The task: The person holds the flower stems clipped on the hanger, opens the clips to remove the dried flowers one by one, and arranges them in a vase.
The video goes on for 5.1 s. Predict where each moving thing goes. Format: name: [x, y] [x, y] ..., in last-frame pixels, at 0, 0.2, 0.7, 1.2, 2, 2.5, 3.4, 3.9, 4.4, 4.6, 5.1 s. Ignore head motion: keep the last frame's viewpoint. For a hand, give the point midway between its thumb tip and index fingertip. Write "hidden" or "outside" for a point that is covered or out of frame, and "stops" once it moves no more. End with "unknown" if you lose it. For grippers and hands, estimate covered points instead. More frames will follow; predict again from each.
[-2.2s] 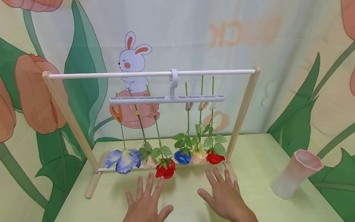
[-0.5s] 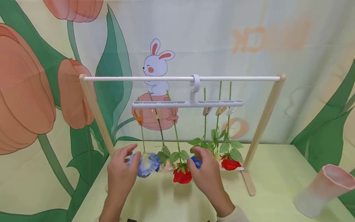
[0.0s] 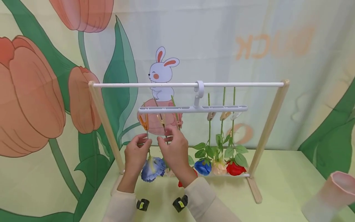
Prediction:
blue iris flower: [153, 168] [152, 168] [149, 171] [149, 172] [148, 172] [137, 177] [133, 164] [147, 152] [200, 127] [219, 125] [299, 111]
orange clip: [144, 122] [144, 122] [145, 121] [146, 122] [144, 122] [149, 110] stops
left hand: [152, 135] [153, 135] [151, 137] [151, 137] [145, 139] [144, 143] [172, 157] [182, 158] [166, 134] [165, 126] [171, 124]
right hand: [163, 131] [155, 125] [147, 118] [148, 119] [149, 120] [160, 126] [176, 156] [187, 151] [217, 146] [231, 147] [287, 142]

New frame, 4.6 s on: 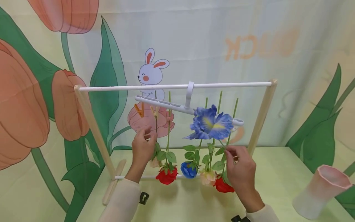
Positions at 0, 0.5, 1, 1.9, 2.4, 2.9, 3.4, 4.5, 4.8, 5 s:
blue iris flower: [211, 126] [286, 109] [340, 109] [321, 150] [344, 179] stops
peach rose with dark stem: [156, 160] [160, 159] [161, 162] [160, 169] [161, 173] [161, 177] [160, 178] [151, 179] [150, 188] [150, 190]
pale yellow clip: [155, 111] [155, 111] [155, 111] [155, 111] [155, 111] [155, 111] [155, 111] [151, 123] stops
left hand: [156, 128] [163, 126] [162, 127] [161, 131] [161, 132] [161, 133] [160, 134] [157, 137] [158, 141] [158, 144]
right hand: [223, 146] [276, 140] [321, 143] [319, 149] [252, 139] [194, 134] [162, 123] [155, 120] stops

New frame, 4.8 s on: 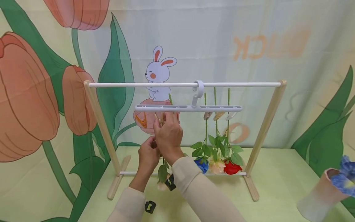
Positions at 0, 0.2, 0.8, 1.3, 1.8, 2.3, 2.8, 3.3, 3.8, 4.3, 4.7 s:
peach rose with dark stem: [162, 182] [163, 183] [164, 182] [164, 143] [124, 161] [132, 149] [173, 118] [242, 103] [324, 91] [349, 109] [339, 147]
left hand: [163, 138] [164, 141] [165, 147] [165, 145] [172, 147] [177, 149] [174, 141] [177, 135] stops
right hand: [161, 117] [161, 117] [162, 117] [174, 124] [177, 146] [186, 149] [215, 141] [262, 142] [328, 139] [336, 151] [338, 147]

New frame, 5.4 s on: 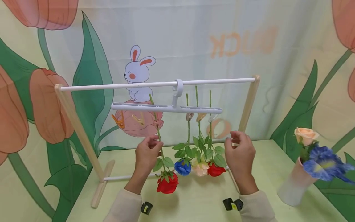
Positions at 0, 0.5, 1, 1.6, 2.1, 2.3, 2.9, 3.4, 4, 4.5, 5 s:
red rose: [167, 183] [168, 184] [165, 186] [164, 188] [156, 192] [153, 193] [124, 184] [111, 168] [115, 158] [136, 133] [224, 101]
left hand: [163, 138] [163, 138] [162, 138] [162, 140] [163, 147] [163, 148] [157, 152] [157, 152] [164, 154] [176, 153] [180, 141]
right hand: [226, 133] [180, 126] [157, 119] [157, 120] [156, 119] [157, 119] [163, 128] [166, 149] [171, 153] [186, 149] [238, 141]

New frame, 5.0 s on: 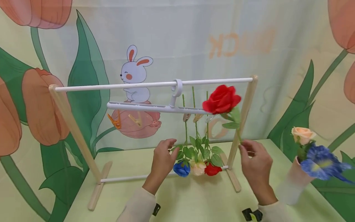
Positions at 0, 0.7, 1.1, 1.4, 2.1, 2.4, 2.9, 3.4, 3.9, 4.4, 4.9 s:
red rose: [222, 101] [350, 69] [349, 74] [317, 129] stops
blue rose: [182, 168] [182, 168] [182, 168] [182, 168] [185, 171] [184, 172] [186, 176] [183, 181] [186, 187] [189, 189] [188, 191]
left hand: [178, 142] [183, 134] [184, 133] [186, 133] [190, 133] [190, 133] [190, 136] [188, 140] [187, 141] [188, 142] [187, 143]
right hand: [236, 141] [309, 130] [309, 133] [317, 139] [289, 136] [257, 136] [205, 132] [189, 123] [188, 120] stops

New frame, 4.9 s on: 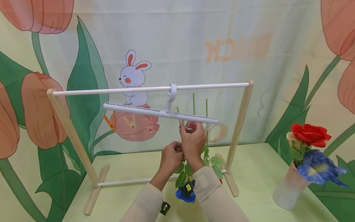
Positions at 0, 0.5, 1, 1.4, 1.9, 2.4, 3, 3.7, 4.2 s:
blue rose: [185, 194] [183, 197] [163, 193] [153, 190] [131, 172] [134, 165] [182, 114] [323, 98] outside
left hand: [185, 147] [179, 154] [171, 155] [169, 152] [173, 151] [180, 153] [188, 150] [195, 134] [199, 136]
right hand: [185, 123] [186, 123] [188, 125] [199, 126] [183, 148] [185, 152] [217, 140] [294, 140] [314, 138]

